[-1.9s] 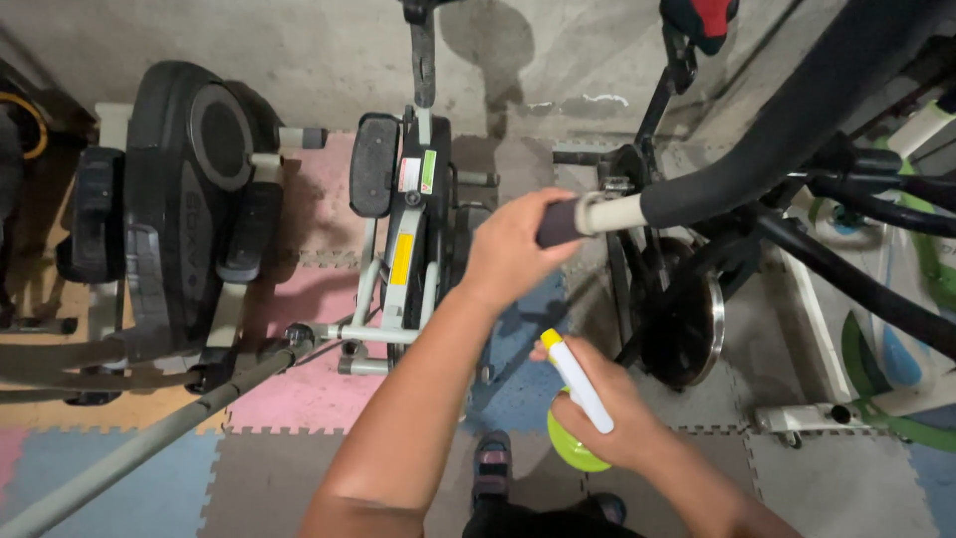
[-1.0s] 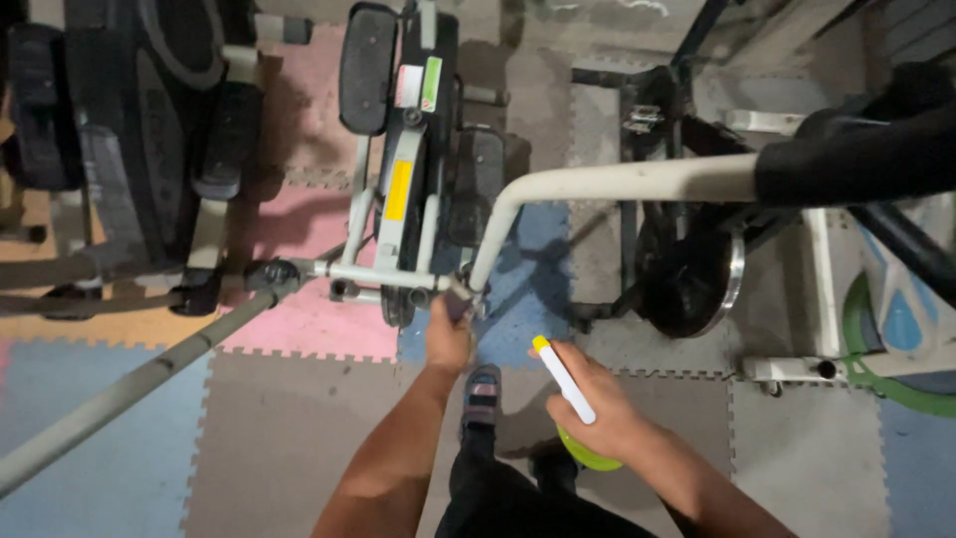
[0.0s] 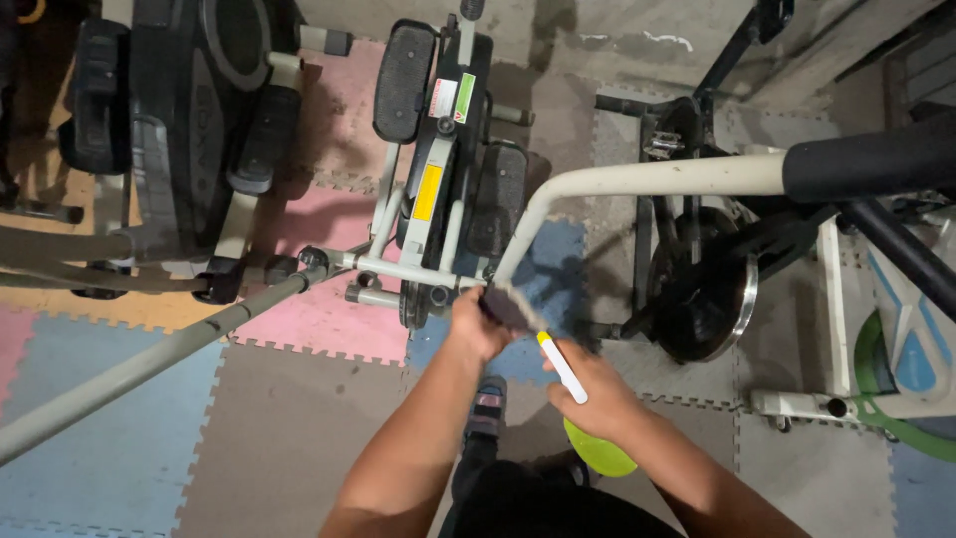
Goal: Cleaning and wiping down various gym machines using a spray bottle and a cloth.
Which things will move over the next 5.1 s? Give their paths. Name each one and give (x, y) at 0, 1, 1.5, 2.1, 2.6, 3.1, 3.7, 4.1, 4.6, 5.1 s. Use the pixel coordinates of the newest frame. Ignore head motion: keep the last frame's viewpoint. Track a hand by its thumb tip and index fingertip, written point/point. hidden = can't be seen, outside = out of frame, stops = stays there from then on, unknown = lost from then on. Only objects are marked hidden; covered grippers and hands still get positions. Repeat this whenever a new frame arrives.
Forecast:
green spray bottle with white and yellow nozzle: (580, 403) (583, 395) (597, 388) (619, 385) (619, 393) (632, 408) outside outside outside (300, 519)
round dark cleaning cloth with beige edge: (511, 309) (504, 282) (611, 176) (572, 187) (496, 282) (476, 317) (431, 410) (370, 489) (222, 503) (30, 502)
left hand: (479, 286)/(499, 284) (481, 271)/(491, 287) (633, 146)/(623, 160) (592, 162)/(582, 158) (490, 242)/(484, 250) (424, 291)/(456, 274) (372, 438)/(383, 404) (286, 531)/(306, 486) outside/(149, 495) outside
right hand: (560, 389)/(547, 351) (565, 385)/(553, 345) (576, 369)/(565, 322) (604, 371)/(601, 320) (603, 381)/(599, 331) (612, 400)/(587, 343) (650, 535)/(605, 493) outside outside (263, 517)/(178, 487)

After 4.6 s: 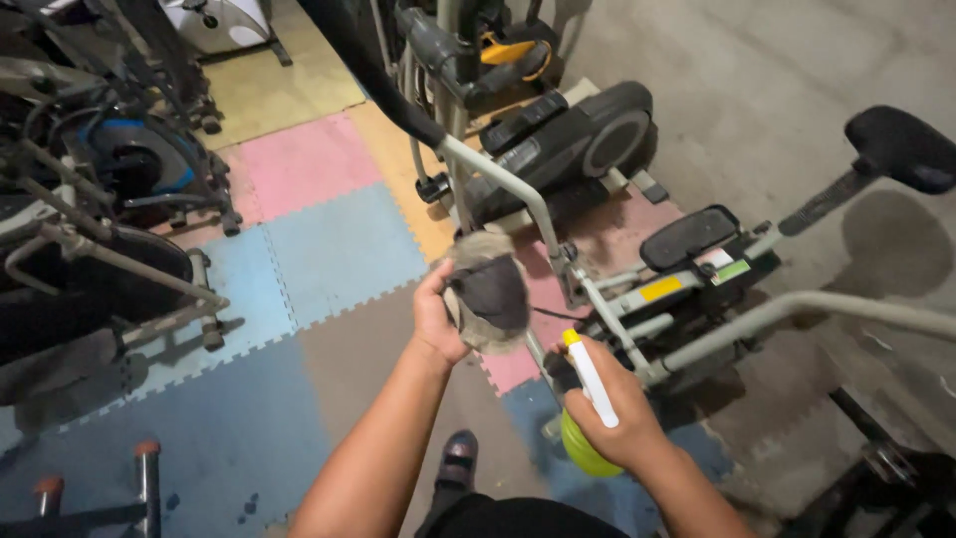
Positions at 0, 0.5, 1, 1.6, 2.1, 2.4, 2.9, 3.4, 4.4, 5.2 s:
green spray bottle with white and yellow nozzle: (592, 408) (551, 313) (547, 297) (554, 284) (573, 295) (576, 296) (582, 298) (573, 309) (580, 309) (582, 311)
round dark cleaning cloth with beige edge: (488, 293) (448, 218) (453, 211) (410, 109) (467, 166) (512, 193) (510, 179) (459, 159) (506, 223) (496, 250)
left hand: (449, 265)/(476, 258) (416, 200)/(441, 184) (420, 174)/(452, 177) (452, 167)/(421, 118) (519, 208)/(499, 160) (561, 243)/(548, 195) (535, 230)/(554, 198) (477, 178)/(495, 151) (534, 243)/(527, 240) (503, 250)/(497, 250)
right hand: (578, 398)/(566, 341) (534, 298)/(527, 252) (531, 278)/(530, 245) (543, 270)/(537, 233) (564, 287)/(560, 246) (566, 289)/(564, 246) (572, 291)/(566, 250) (560, 301)/(557, 260) (568, 300)/(568, 266) (572, 307)/(570, 275)

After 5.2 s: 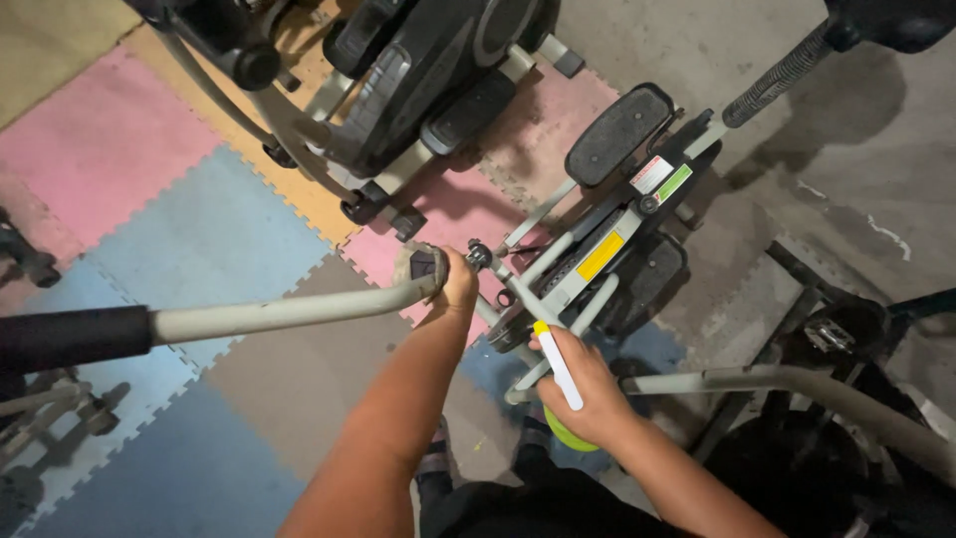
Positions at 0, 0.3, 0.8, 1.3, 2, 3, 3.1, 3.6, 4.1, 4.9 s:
green spray bottle with white and yellow nozzle: (565, 390) (568, 393) (556, 386) (550, 412) (534, 510) (465, 514) (454, 451) (443, 382) (453, 388) (520, 335)
round dark cleaning cloth with beige edge: (423, 271) (427, 275) (439, 262) (428, 262) (267, 360) outside outside (91, 165) (261, 267) (286, 273)
left hand: (432, 267)/(424, 270) (435, 271)/(431, 268) (451, 279)/(457, 271) (486, 276)/(475, 262) (279, 376)/(247, 349) outside outside (176, 144)/outside (298, 257)/(246, 240) (367, 298)/(300, 235)
right hand: (550, 385)/(536, 338) (555, 394)/(537, 349) (542, 391)/(525, 338) (534, 409)/(512, 352) (517, 501)/(463, 449) (444, 488)/(353, 465) (430, 421)/(349, 380) (422, 367)/(365, 320) (430, 366)/(388, 285) (502, 321)/(479, 256)

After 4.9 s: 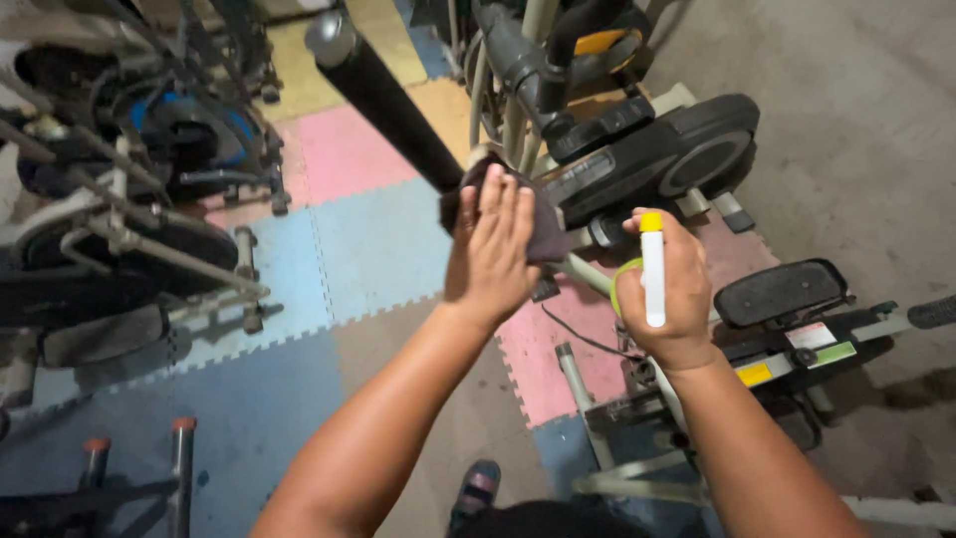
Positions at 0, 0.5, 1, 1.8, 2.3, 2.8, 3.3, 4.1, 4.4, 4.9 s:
green spray bottle with white and yellow nozzle: (644, 281) (628, 376) (656, 463) (592, 403) (614, 409) (623, 437) (636, 450) (649, 455) (648, 451) (649, 492)
round dark cleaning cloth with beige edge: (505, 206) (558, 263) (575, 315) (523, 236) (507, 231) (554, 277) (561, 293) (529, 301) (538, 303) (503, 405)
left hand: (538, 244)/(527, 185) (595, 306)/(596, 252) (568, 321)/(579, 321) (526, 252)/(552, 233) (515, 259)/(544, 233) (588, 292)/(602, 278) (555, 304)/(563, 295) (545, 301)/(539, 293) (565, 330)/(563, 322) (524, 421)/(517, 409)
right hand: (633, 272)/(640, 217) (621, 358)/(626, 313) (646, 448)/(656, 398) (585, 389)/(578, 343) (599, 385)/(599, 344) (610, 417)/(611, 374) (624, 435)/(633, 390) (638, 451)/(640, 407) (637, 446)/(636, 402) (628, 465)/(623, 439)

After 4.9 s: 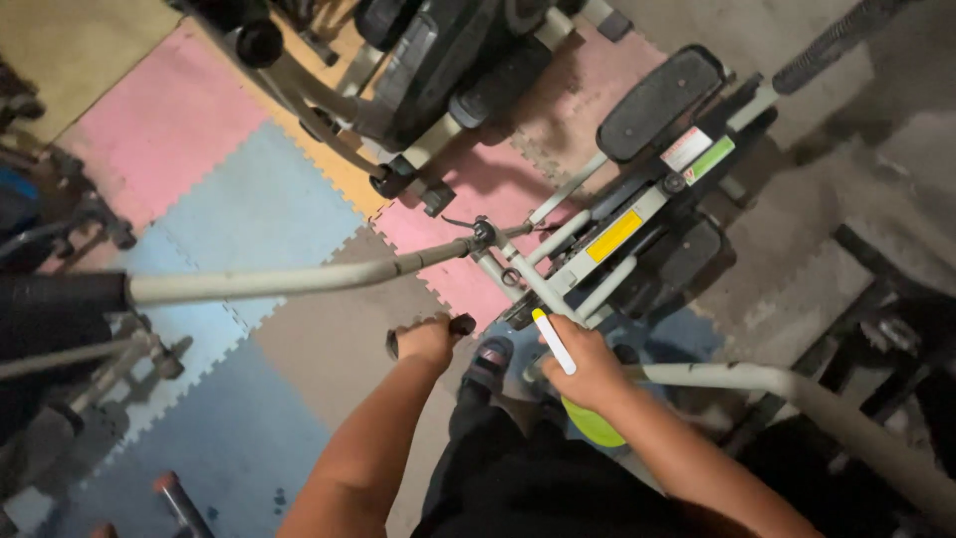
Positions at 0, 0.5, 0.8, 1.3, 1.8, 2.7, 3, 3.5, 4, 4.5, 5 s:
green spray bottle with white and yellow nozzle: (577, 380) (592, 389) (590, 386) (584, 365) (599, 395) (605, 396) (605, 406) (606, 413) (601, 415) (591, 401) (595, 385)
round dark cleaning cloth with beige edge: (430, 330) (475, 315) (532, 274) (559, 251) (538, 259) (585, 266) (574, 323) (593, 302) (552, 324) (566, 277) (552, 300)
left hand: (456, 337)/(445, 327) (507, 327)/(502, 301) (549, 315)/(541, 271) (574, 277)/(563, 240) (527, 289)/(540, 260) (578, 300)/(598, 278) (566, 355)/(585, 326) (589, 338)/(604, 309) (540, 337)/(546, 321) (564, 306)/(578, 275) (541, 331)/(566, 313)
right hand: (551, 362)/(540, 337) (573, 369)/(567, 335) (575, 377)/(576, 337) (573, 372)/(574, 326) (582, 395)/(593, 353) (592, 390)/(603, 349) (592, 396)/(605, 353) (593, 395)/(606, 360) (586, 393)/(591, 365) (577, 392)/(586, 356) (586, 379)/(599, 337)

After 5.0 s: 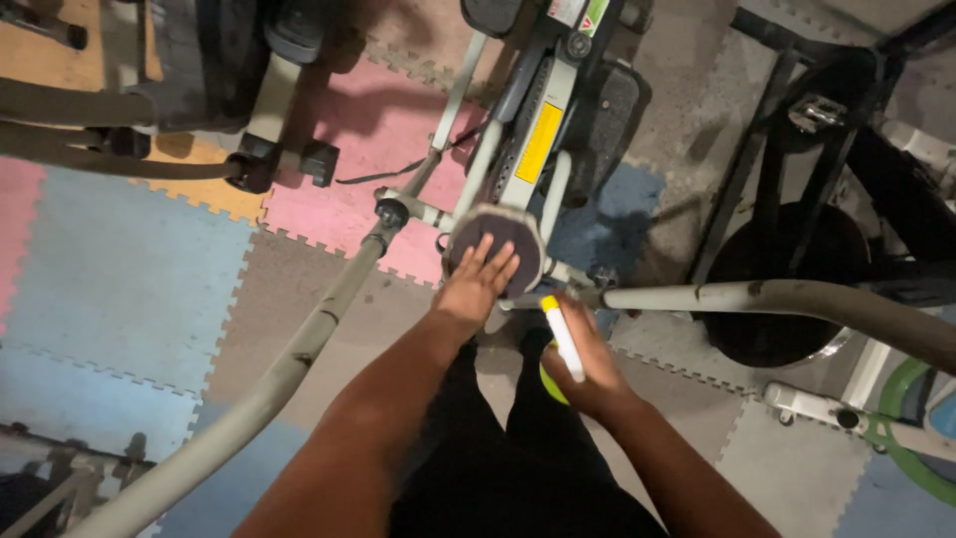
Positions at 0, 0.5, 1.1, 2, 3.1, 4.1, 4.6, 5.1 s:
green spray bottle with white and yellow nozzle: (560, 353) (553, 313) (462, 235) (544, 182) (568, 177) (568, 177) (568, 177) hidden
round dark cleaning cloth with beige edge: (496, 250) (456, 288) (425, 309) (442, 289) (459, 268) (509, 413) outside hidden
left hand: (494, 288)/(515, 259) (444, 287)/(448, 281) (418, 298)/(407, 279) (423, 274)/(416, 259) (436, 260)/(435, 247) outside unknown
right hand: (548, 348)/(549, 297) (542, 304)/(556, 282) (465, 224)/(483, 205) (544, 178)/(568, 151) (531, 245)/(577, 191) (536, 388)/(517, 355) outside unknown

